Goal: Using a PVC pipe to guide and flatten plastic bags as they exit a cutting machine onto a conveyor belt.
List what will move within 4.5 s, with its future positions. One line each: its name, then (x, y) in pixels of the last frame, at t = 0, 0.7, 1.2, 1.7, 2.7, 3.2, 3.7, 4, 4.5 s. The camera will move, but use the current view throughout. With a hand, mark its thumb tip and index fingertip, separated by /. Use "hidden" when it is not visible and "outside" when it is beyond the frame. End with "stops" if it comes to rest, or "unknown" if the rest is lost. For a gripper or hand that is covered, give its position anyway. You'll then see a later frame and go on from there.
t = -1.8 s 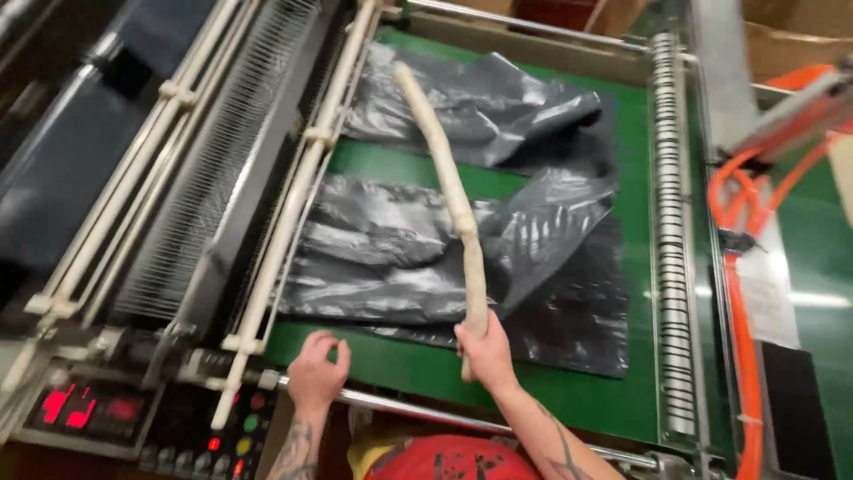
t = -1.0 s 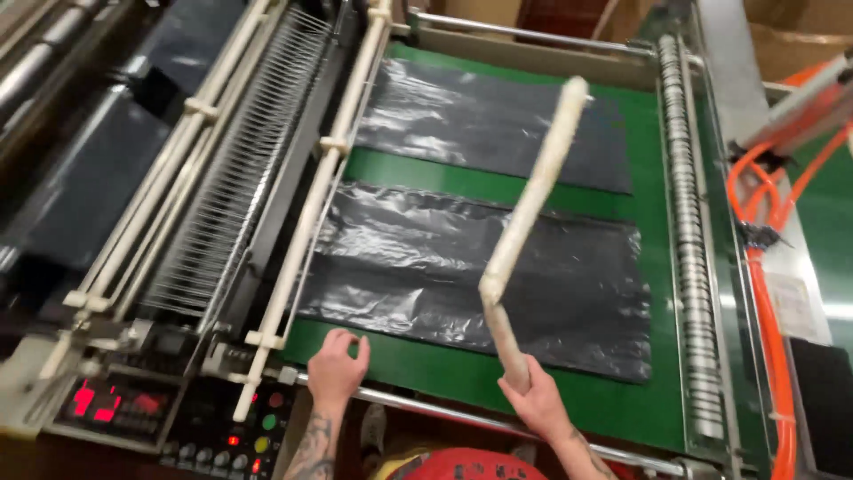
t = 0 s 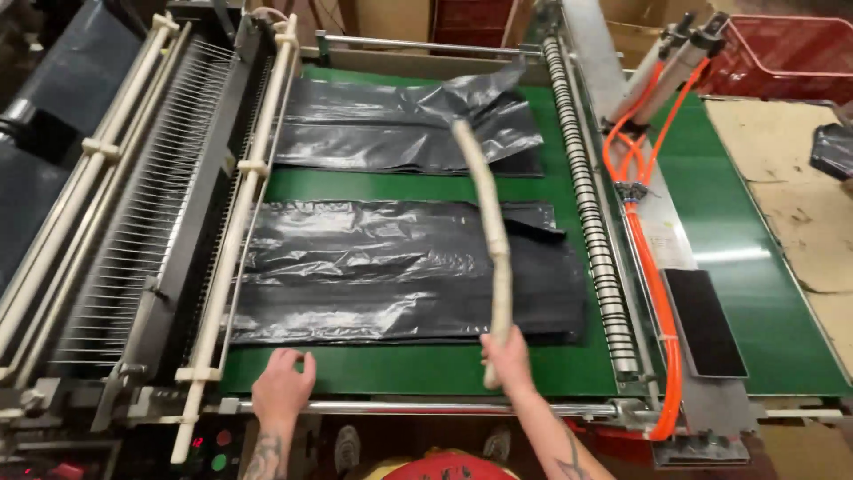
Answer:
bent white PVC pipe: (497, 243) (406, 250) (330, 246) (495, 239) (346, 227) (409, 209) (536, 222) (426, 248) (335, 237)
right hand: (483, 336)/(494, 334) (439, 363)/(443, 349) (396, 359)/(406, 351) (477, 330)/(486, 321) (401, 342)/(405, 322) (399, 294)/(414, 280) (523, 285)/(521, 286) (441, 357)/(447, 342) (398, 347)/(400, 327)

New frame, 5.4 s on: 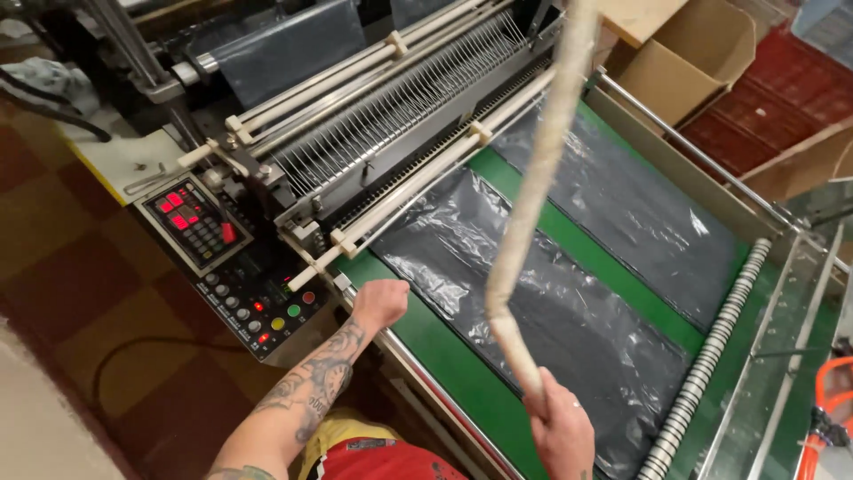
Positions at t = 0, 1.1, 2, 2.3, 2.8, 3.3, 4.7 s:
bent white PVC pipe: (507, 267) (493, 246) (636, 366) (642, 382) (626, 372) (575, 310) (608, 294)
left hand: (397, 290)/(393, 303) (407, 311)/(399, 319) (396, 296)/(390, 302) (396, 294)/(391, 299) (422, 319)/(412, 296) (416, 289)/(409, 282) (411, 297)/(397, 289)
right hand: (530, 405)/(544, 373) (485, 358)/(502, 353) (551, 420)/(562, 425) (552, 432)/(560, 437) (537, 426)/(537, 428) (508, 409)/(516, 408) (542, 387)/(554, 386)

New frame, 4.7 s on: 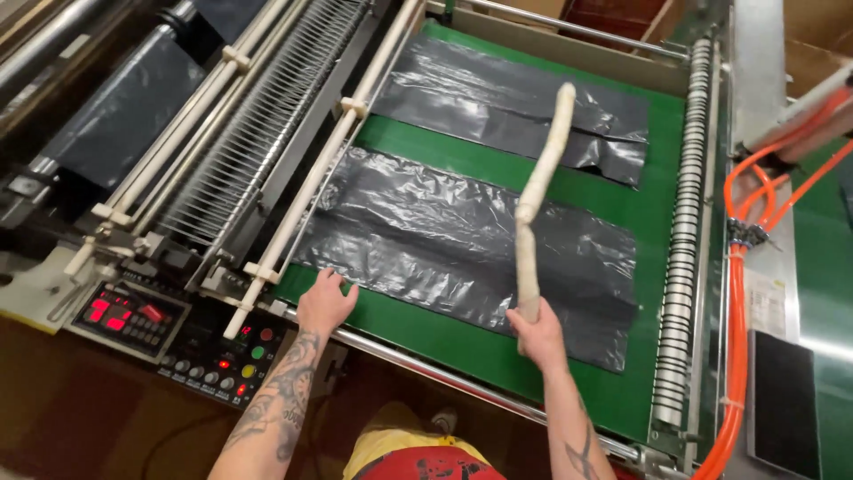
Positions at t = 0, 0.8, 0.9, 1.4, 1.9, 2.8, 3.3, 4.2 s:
bent white PVC pipe: (530, 203) (447, 180) (477, 187) (610, 256) (467, 181) (595, 200) (544, 205) (471, 152)
right hand: (508, 314)/(520, 308) (444, 294)/(448, 287) (456, 293)/(463, 288) (560, 322)/(557, 326) (466, 318)/(477, 306) (527, 281)/(523, 291) (503, 311)/(517, 292) (437, 252)/(451, 245)

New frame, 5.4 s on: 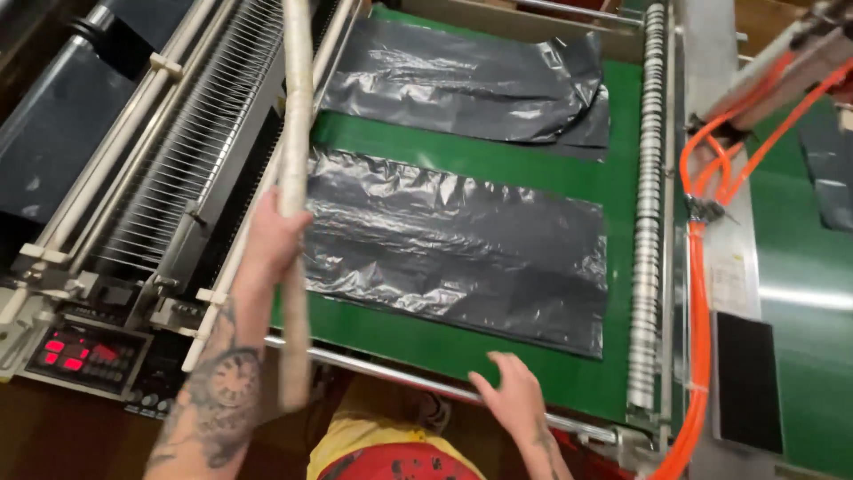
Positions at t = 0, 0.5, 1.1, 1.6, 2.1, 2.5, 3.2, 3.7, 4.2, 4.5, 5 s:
bent white PVC pipe: (293, 180) (402, 118) (550, 186) (396, 250) (343, 142) (528, 203) (464, 192) (390, 149) (554, 207) (458, 233) (285, 210)
left hand: (310, 216)/(298, 198) (406, 141)/(393, 116) (558, 194)/(554, 179) (384, 274)/(382, 250) (360, 160)/(348, 143) (532, 213)/(523, 212) (409, 239)/(398, 226) (398, 173)/(390, 158) (556, 223)/(557, 222) (458, 245)/(456, 244) (303, 238)/(289, 228)
right hand: (473, 376)/(489, 356) (489, 369)/(502, 365) (490, 375)/(503, 369) (485, 379)/(496, 370) (490, 392)/(502, 382) (483, 390)/(500, 385) (357, 271)/(374, 246) (453, 350)/(466, 351) (513, 439)/(525, 430) (520, 416)/(520, 413) (502, 397)/(515, 401)

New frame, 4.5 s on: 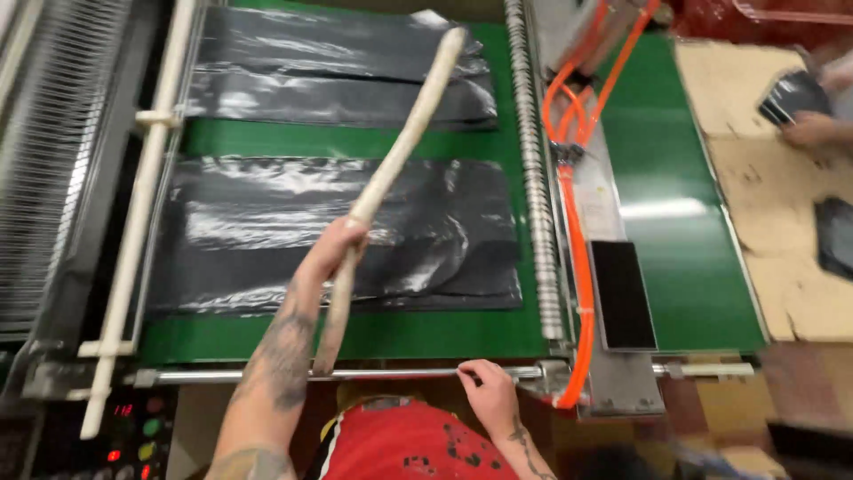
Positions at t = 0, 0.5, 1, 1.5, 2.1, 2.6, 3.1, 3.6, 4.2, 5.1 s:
bent white PVC pipe: (363, 213) (154, 231) (325, 159) (408, 159) (237, 294) (279, 169) (430, 148) (263, 272) (210, 167) (264, 297)
left hand: (365, 226)/(364, 225) (185, 257)/(165, 250) (331, 163)/(325, 166) (412, 164)/(417, 169) (255, 317)/(239, 305) (292, 178)/(282, 165) (437, 164)/(433, 157) (270, 294)/(251, 268) (223, 179)/(195, 160) (274, 328)/(248, 305)
right hand: (459, 370)/(459, 368) (441, 358)/(455, 357) (440, 361)/(460, 363) (434, 356)/(453, 357) (424, 327)/(451, 293) (431, 329)/(448, 304) (436, 326)/(452, 312) (439, 319)/(454, 297) (446, 348)/(454, 349) (439, 348)/(460, 363)

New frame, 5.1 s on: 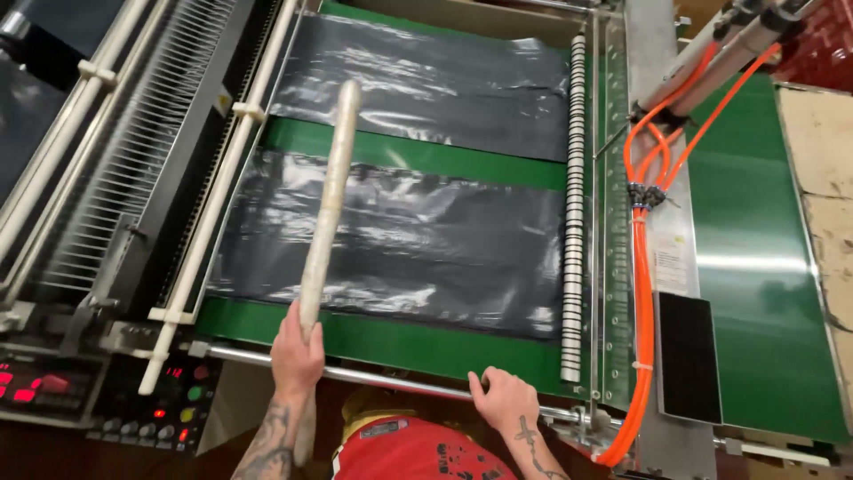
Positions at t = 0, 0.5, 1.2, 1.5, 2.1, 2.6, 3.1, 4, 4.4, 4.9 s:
bent white PVC pipe: (312, 296) (309, 292) (260, 222) (370, 174) (458, 191) (304, 310) (278, 284) (472, 198) (390, 226) (261, 290)
left hand: (316, 327)/(296, 301) (315, 322)/(294, 296) (275, 239)/(250, 217) (378, 185)/(366, 168) (452, 192)/(456, 196) (309, 333)/(292, 306) (288, 299)/(268, 278) (475, 204)/(469, 192) (390, 234)/(391, 226) (275, 314)/(254, 292)
right hand: (471, 376)/(490, 396) (471, 375)/(488, 394) (475, 377)/(489, 394) (471, 378)/(487, 394) (471, 378)/(483, 395) (459, 354)/(479, 327) (462, 356)/(478, 328) (469, 347)/(479, 338) (472, 338)/(482, 333) (467, 346)/(482, 330)

